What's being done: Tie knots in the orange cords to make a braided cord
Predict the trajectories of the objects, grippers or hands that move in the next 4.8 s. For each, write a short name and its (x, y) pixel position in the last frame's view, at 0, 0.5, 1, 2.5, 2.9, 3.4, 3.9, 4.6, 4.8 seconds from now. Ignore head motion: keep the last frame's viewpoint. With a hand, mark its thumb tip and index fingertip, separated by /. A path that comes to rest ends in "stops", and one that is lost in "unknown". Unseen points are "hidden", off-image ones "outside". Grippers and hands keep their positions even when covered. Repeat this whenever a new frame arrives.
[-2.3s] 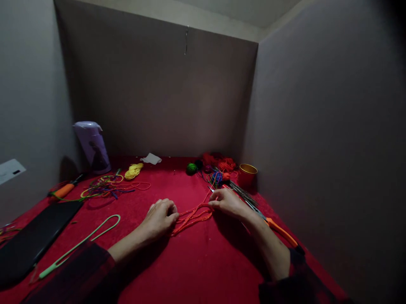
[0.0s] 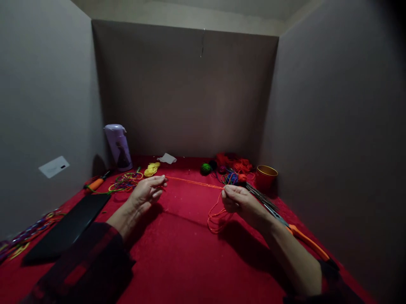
orange cord: (213, 193) (206, 180) (197, 178) (170, 193) (200, 209) (200, 213) stops
left hand: (166, 178)/(166, 180) (159, 176)/(157, 179) unknown
right hand: (226, 187)/(228, 200) (231, 184)/(230, 193) (233, 181)/(231, 191) (210, 208)/(212, 213) (214, 202)/(212, 201) (210, 212)/(205, 198) (206, 216)/(205, 208) (209, 204)/(210, 214) (210, 201)/(211, 212)

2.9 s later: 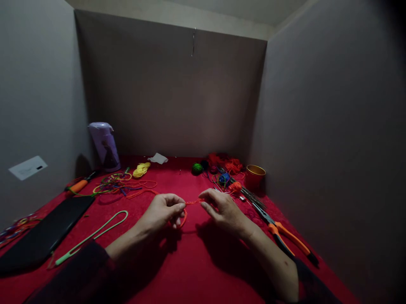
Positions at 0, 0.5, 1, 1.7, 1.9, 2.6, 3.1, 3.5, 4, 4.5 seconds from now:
orange cord: (185, 211) (184, 215) (184, 218) (185, 218) (184, 218) (160, 197) (194, 211) (160, 195) (184, 216) (183, 217)
left hand: (190, 204)/(185, 207) (191, 204)/(185, 210) (192, 207)/(187, 211) (193, 205)/(189, 212) (192, 206)/(189, 214) (194, 214)/(195, 218) (196, 212)/(192, 218) (195, 211)/(190, 216) (192, 204)/(188, 208) (191, 205)/(187, 209)
right hand: (203, 203)/(201, 201) (199, 213)/(194, 199) (195, 217)/(193, 209) (197, 205)/(199, 215) (199, 202)/(199, 213) (196, 212)/(201, 219) (205, 196)/(203, 198) (250, 207)/(246, 212) (238, 201)/(233, 202) (230, 199)/(227, 198)

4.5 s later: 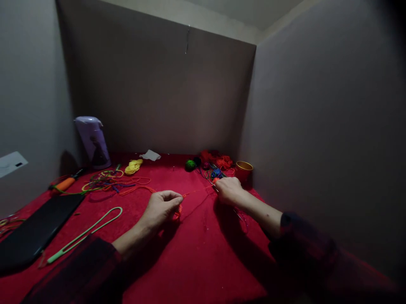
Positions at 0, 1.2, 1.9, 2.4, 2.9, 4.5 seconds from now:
red-handled scissors: (214, 187) (196, 217) (196, 217) (199, 210) (222, 195) hidden
left hand: (187, 198)/(183, 202) (188, 199)/(184, 204) (187, 200)/(184, 206) (187, 200)/(184, 205) (180, 191)/(176, 195) unknown
right hand: (222, 192)/(218, 192) (190, 224)/(191, 219) (189, 223)/(192, 219) (194, 216)/(197, 214) (230, 195)/(228, 199) (148, 166)/(140, 164)

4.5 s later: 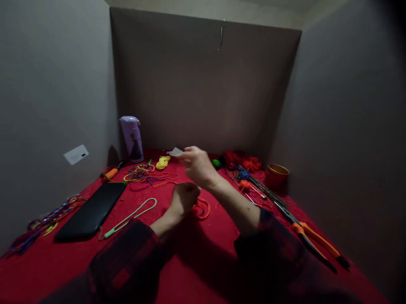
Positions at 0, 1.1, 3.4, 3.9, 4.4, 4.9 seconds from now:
small orange ball of cord: (244, 186) (264, 147) hidden hidden hidden hidden
right hand: (184, 160)/(177, 158) (258, 150)/(262, 149) unknown

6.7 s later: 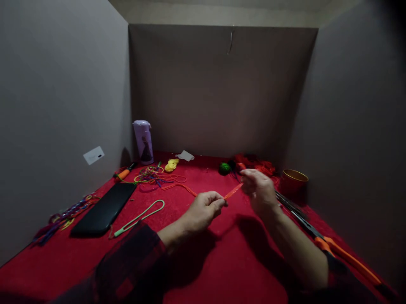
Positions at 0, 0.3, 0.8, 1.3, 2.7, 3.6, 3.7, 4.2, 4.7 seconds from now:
orange cord: (231, 193) (252, 198) (232, 256) (230, 255) (228, 255) stops
left hand: (230, 200)/(228, 205) (239, 211)/(240, 226) (179, 174)/(180, 174) (168, 158)/(171, 160) (216, 186)/(211, 197) (215, 188)/(215, 189) (214, 187)/(215, 186) stops
right hand: (246, 172)/(246, 174) (286, 172)/(293, 177) (246, 173)/(246, 175) (221, 186)/(221, 192) (217, 193)/(218, 199) (219, 189)/(222, 192) stops

